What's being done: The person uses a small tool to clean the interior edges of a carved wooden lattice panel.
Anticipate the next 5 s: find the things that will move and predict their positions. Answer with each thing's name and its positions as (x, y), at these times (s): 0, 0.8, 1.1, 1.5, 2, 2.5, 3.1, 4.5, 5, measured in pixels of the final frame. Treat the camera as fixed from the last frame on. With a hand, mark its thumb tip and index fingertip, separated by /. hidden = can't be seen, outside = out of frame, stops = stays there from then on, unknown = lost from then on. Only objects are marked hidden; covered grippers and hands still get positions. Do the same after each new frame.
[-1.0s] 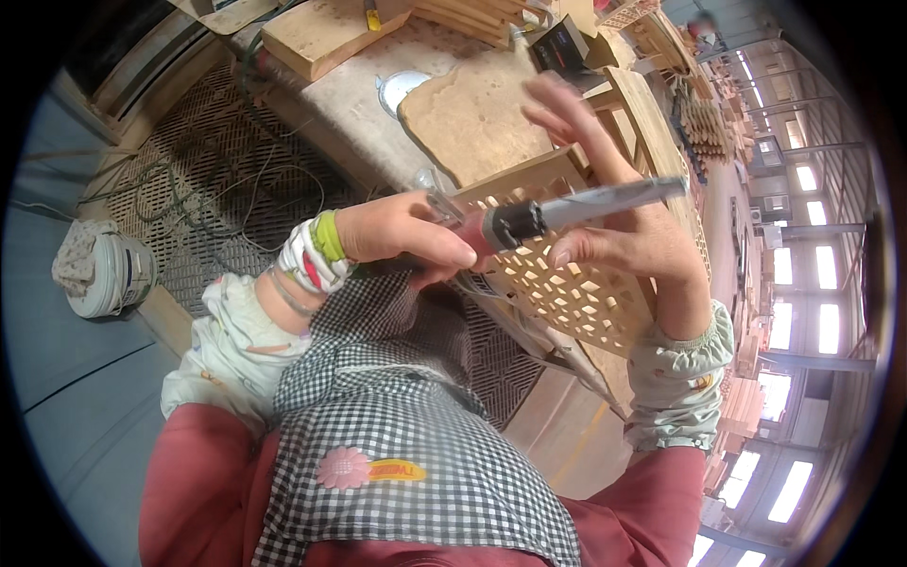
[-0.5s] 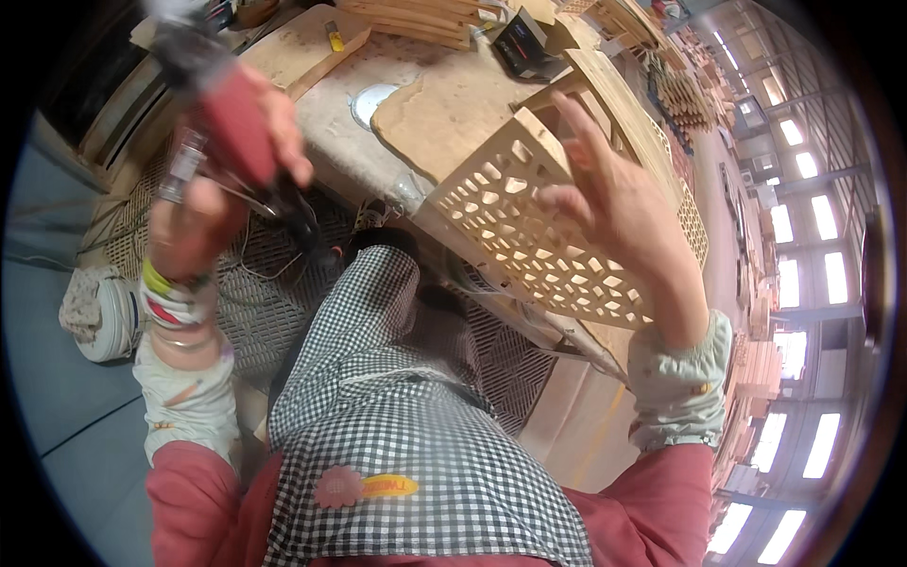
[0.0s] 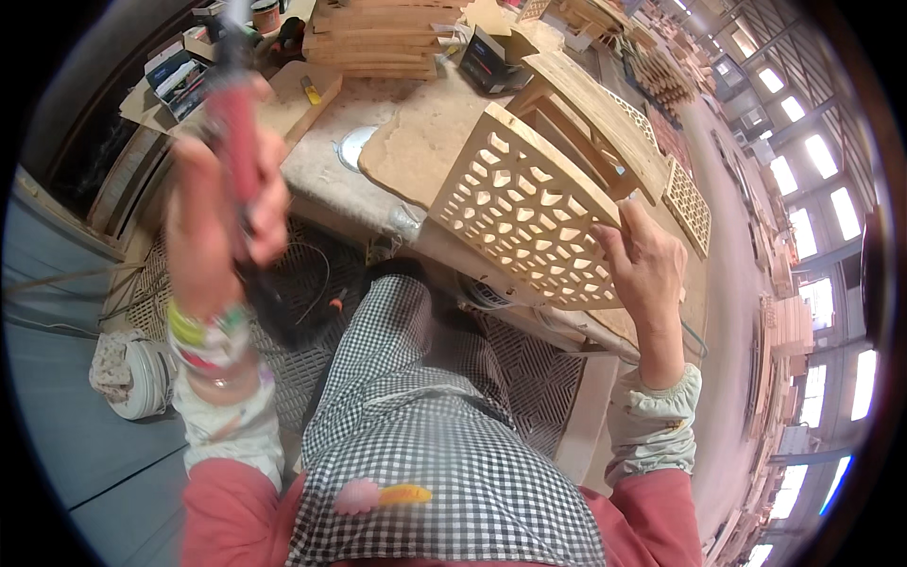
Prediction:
red and black pneumatic filing tool: (234, 106) (435, 281) (438, 280) (450, 289) (412, 318) (397, 331) (466, 336) (539, 306) (469, 325)
carved wooden lattice panel: (527, 217) (511, 240) (505, 242) (501, 242) (504, 241) (554, 168) (577, 191) (560, 209) (558, 203)
left hand: (170, 141)/(265, 95) (429, 330)/(411, 269) (426, 319)/(416, 272) (431, 320)/(442, 290) (401, 368)/(391, 313) (390, 381)/(389, 333) (456, 385)/(451, 329) (525, 344)/(516, 292) (465, 365)/(450, 317)
right hand: (590, 229)/(621, 238) (563, 252)/(599, 272) (557, 250)/(596, 270) (559, 250)/(597, 271) (586, 251)/(600, 249) (629, 226)/(631, 217) (635, 267)/(644, 253) (643, 296)/(647, 285) (624, 256)/(651, 274)

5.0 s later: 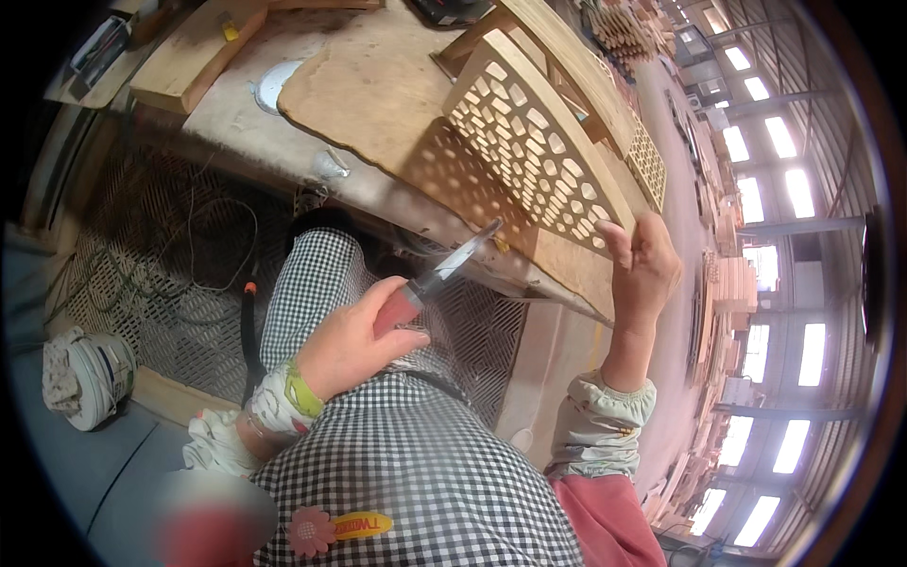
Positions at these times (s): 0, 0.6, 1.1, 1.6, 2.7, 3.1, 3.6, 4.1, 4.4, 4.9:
red and black pneumatic filing tool: (422, 289) (470, 254) (483, 236) (481, 246) (402, 241) (436, 219) (431, 209) (445, 197) (448, 193) (442, 200)
carved wooden lattice panel: (536, 149) (535, 164) (532, 164) (535, 165) (504, 155) (497, 157) (494, 152) (496, 149) (496, 154) (497, 164)
left hand: (420, 339)/(399, 279) (463, 309)/(442, 241) (471, 279)/(449, 227) (469, 285)/(456, 249) (410, 285)/(381, 238) (438, 255)/(410, 238) (444, 250)/(409, 214) (450, 231)/(421, 215) stops
right hand: (605, 215)/(633, 238) (616, 223)/(652, 258) (612, 231)/(649, 265) (621, 229)/(646, 251) (562, 116)/(591, 133) (553, 112)/(592, 143) (547, 110)/(589, 145) (540, 108)/(582, 144) (544, 112)/(584, 147) (552, 119)/(592, 153)

